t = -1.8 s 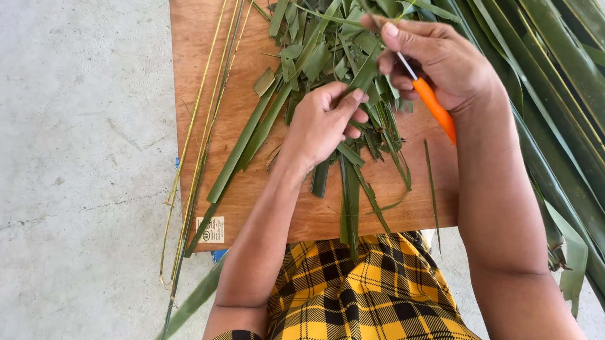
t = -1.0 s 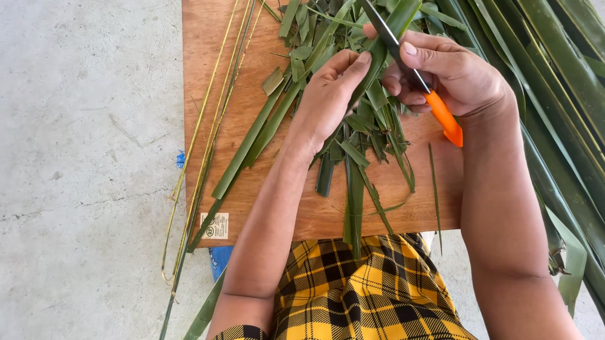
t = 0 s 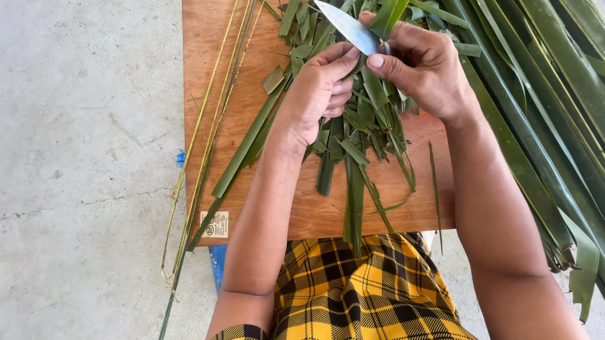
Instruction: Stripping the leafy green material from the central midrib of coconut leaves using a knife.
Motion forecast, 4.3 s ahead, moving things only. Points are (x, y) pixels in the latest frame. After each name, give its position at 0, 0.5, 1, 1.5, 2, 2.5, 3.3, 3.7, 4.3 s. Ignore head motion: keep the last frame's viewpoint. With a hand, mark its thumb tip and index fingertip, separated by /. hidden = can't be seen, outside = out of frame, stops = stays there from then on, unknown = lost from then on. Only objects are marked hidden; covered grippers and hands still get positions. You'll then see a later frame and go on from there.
orange-handled knife: (388, 49) (427, 61) (392, 55) (484, 37) (401, 83) (440, 67) (417, 78) (393, 70) (382, 52)
long green coconut leaf: (361, 60) (366, 66) (362, 54) (350, 58) (359, 61) (375, 54) (378, 56) (371, 59) (365, 60)
left hand: (355, 51)/(369, 56) (359, 61)/(364, 77) (357, 52)/(365, 64) (339, 54)/(352, 71) (358, 65)/(359, 68) (366, 51)/(374, 55) (370, 49)/(380, 59) (361, 57)/(372, 58) (357, 55)/(371, 43)
right hand: (370, 63)/(366, 28) (393, 26)/(401, 33) (388, 49)/(393, 37) outside/(494, 3) (385, 46)/(361, 28) (449, 13)/(428, 13) (411, 46)/(374, 41) (390, 62)/(368, 48) (365, 67)/(372, 16)

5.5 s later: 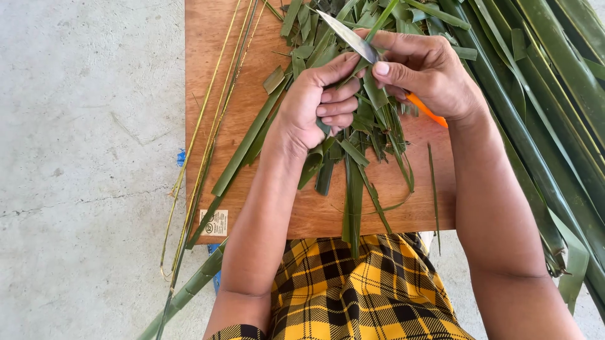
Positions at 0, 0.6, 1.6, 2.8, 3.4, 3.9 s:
orange-handled knife: (380, 64) (416, 54) (378, 69) (381, 69) (392, 45) (375, 71)
long green coconut leaf: (359, 68) (363, 79) (341, 73) (347, 75) (354, 77) (356, 60)
left hand: (349, 56)/(358, 70) (361, 63)/(370, 81) (349, 54)/(350, 74) (348, 57)/(350, 81) (358, 66)/(352, 90) (341, 43)/(365, 31)
right hand: (377, 69)/(360, 39) (402, 44)/(397, 6) (378, 74)/(362, 40) (386, 72)/(377, 24) (379, 58)/(385, 9) (373, 69)/(355, 35)

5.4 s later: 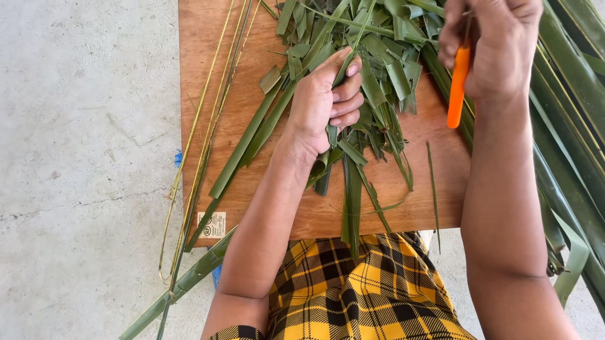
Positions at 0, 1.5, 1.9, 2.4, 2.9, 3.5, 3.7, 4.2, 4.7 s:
orange-handled knife: (465, 45) (408, 80) (408, 77) (380, 63) (377, 41) (448, 56) (458, 52) (418, 75) (461, 56)
long green coconut leaf: (344, 70) (370, 59) (366, 64) (363, 59) (361, 57) (352, 60) (353, 61) (366, 60) (335, 67)
left hand: (340, 48)/(350, 74) (362, 54)/(368, 62) (357, 55)/(370, 72) (351, 48)/(369, 49) (356, 54)/(367, 56) (346, 61)/(356, 72) (346, 61)/(357, 68) (354, 63)/(366, 73) (329, 56)/(347, 68)
right hand: outside/(469, 15) (401, 47)/(373, 44) (404, 60)/(379, 63) (374, 59)/(357, 24) (366, 60)/(380, 9) (442, 4)/(437, 35) outside/(461, 13) (409, 20)/(385, 25) outside/(459, 1)

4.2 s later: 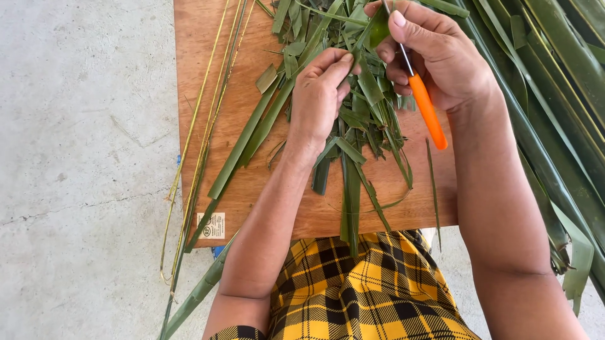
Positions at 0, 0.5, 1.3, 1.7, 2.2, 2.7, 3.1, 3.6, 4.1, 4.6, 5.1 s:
orange-handled knife: (409, 68) (454, 47) (371, 50) (361, 57) (356, 57) (390, 29) (427, 51) (424, 62) (430, 64) (386, 75) (378, 75)
long green coconut leaf: (357, 55) (326, 62) (347, 66) (334, 71) (327, 76) (338, 71) (343, 76) (375, 64) (362, 51) (353, 44) (356, 51)
left hand: (346, 58)/(358, 68) (320, 52)/(338, 64) (344, 47)/(353, 73) (335, 51)/(343, 71) (333, 54)/(330, 79) (347, 64)/(338, 83) (344, 66)/(347, 87) (368, 59)/(377, 79) (355, 60)/(367, 64) (346, 49)/(356, 58) (345, 53)/(352, 42)
right hand: (398, 12)/(374, 18) outside (367, 59)/(350, 24) (358, 65)/(340, 30) (346, 75)/(347, 28) (387, 36)/(394, 38) (405, 11)/(407, 28) (414, 14)/(409, 42) (426, 6)/(411, 30) (379, 60)/(357, 13) (370, 68)/(349, 52)

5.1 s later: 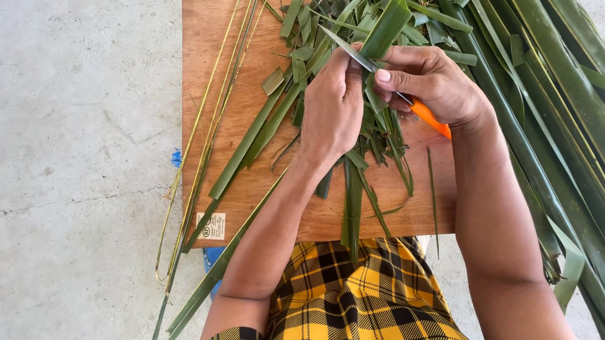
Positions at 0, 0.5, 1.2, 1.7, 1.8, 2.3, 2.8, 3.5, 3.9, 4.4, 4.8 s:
orange-handled knife: (387, 81) (382, 78) (380, 87) (376, 74) (373, 65) (374, 53) (421, 13) (399, 49) (442, 60) (429, 68) (413, 84)
long green coconut leaf: (367, 57) (359, 80) (347, 86) (341, 89) (340, 86) (351, 71) (348, 74) (357, 85) (365, 89) (365, 91) (372, 71)
left hand: (357, 58)/(364, 47) (353, 69)/(360, 84) (352, 65)/(351, 90) (346, 71)/(344, 91) (343, 66)/(343, 87) (343, 64)/(344, 87) (341, 72)/(347, 92) (352, 73)/(354, 97) (358, 82)/(357, 105) (359, 74)/(378, 94) (370, 72)/(375, 72)
right hand: (380, 74)/(359, 57) (378, 86)/(360, 52) (374, 94)/(352, 53) (360, 91)/(361, 43) (357, 87)/(364, 33) (354, 73)/outside (406, 32)/(404, 15) (385, 54)/outside (427, 15)/outside (431, 18)/(403, 8) (400, 45)/(373, 31)

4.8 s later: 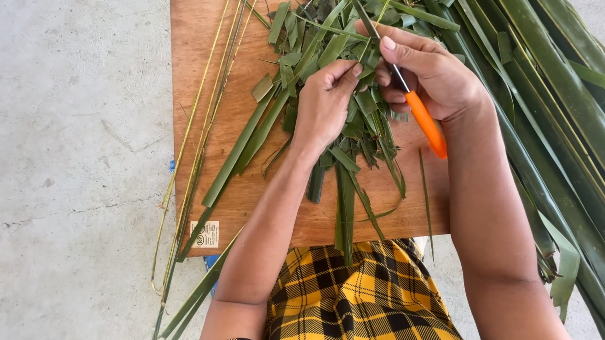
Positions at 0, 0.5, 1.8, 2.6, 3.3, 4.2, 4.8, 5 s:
orange-handled knife: (402, 80) (426, 69) (366, 56) (426, 63) (435, 51) (367, 64) (370, 59) (360, 68)
long green coconut leaf: (361, 68) (374, 75) (347, 68) (339, 65) (355, 85) (344, 65) (349, 67) (338, 76)
left hand: (359, 69)/(365, 69) (367, 72)/(369, 66) (338, 59)/(352, 63) (327, 58)/(335, 72) (350, 71)/(358, 87) (347, 61)/(353, 56) (347, 70)/(347, 58) (340, 72)/(342, 66)
right hand: (387, 41)/(360, 28) (429, 11)/(394, 7) (351, 73)/(359, 23) (426, 1)/outside outside/(426, 22) (355, 78)/(350, 29) (365, 67)/(373, 13) (348, 87)/(351, 32)

